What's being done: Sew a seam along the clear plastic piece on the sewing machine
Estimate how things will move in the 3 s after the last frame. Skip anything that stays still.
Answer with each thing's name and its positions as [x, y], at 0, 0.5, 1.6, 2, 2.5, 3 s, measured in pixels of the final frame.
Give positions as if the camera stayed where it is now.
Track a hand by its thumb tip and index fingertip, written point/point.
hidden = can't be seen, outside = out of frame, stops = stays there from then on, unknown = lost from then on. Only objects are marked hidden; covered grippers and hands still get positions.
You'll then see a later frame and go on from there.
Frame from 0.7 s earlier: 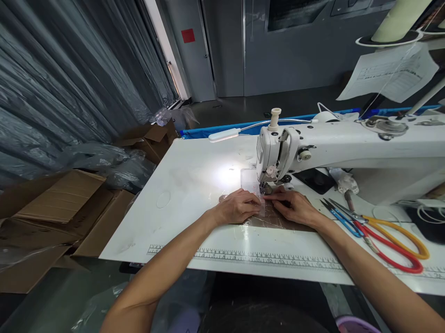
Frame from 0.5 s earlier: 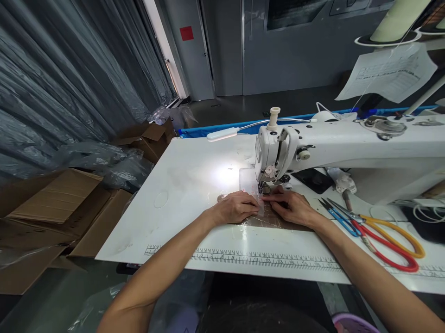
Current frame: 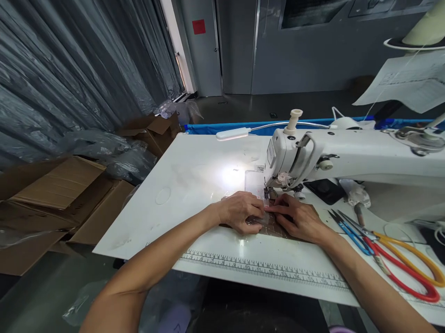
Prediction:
left hand: [259, 227]/[263, 225] [259, 217]/[264, 217] [260, 218]/[263, 213] [261, 217]/[265, 207] [261, 218]/[265, 200] [263, 215]/[264, 197]
right hand: [278, 217]/[265, 209] [282, 210]/[269, 202] [278, 216]/[266, 206] [279, 214]/[266, 205] [280, 213]/[270, 204] [288, 199]/[284, 202]

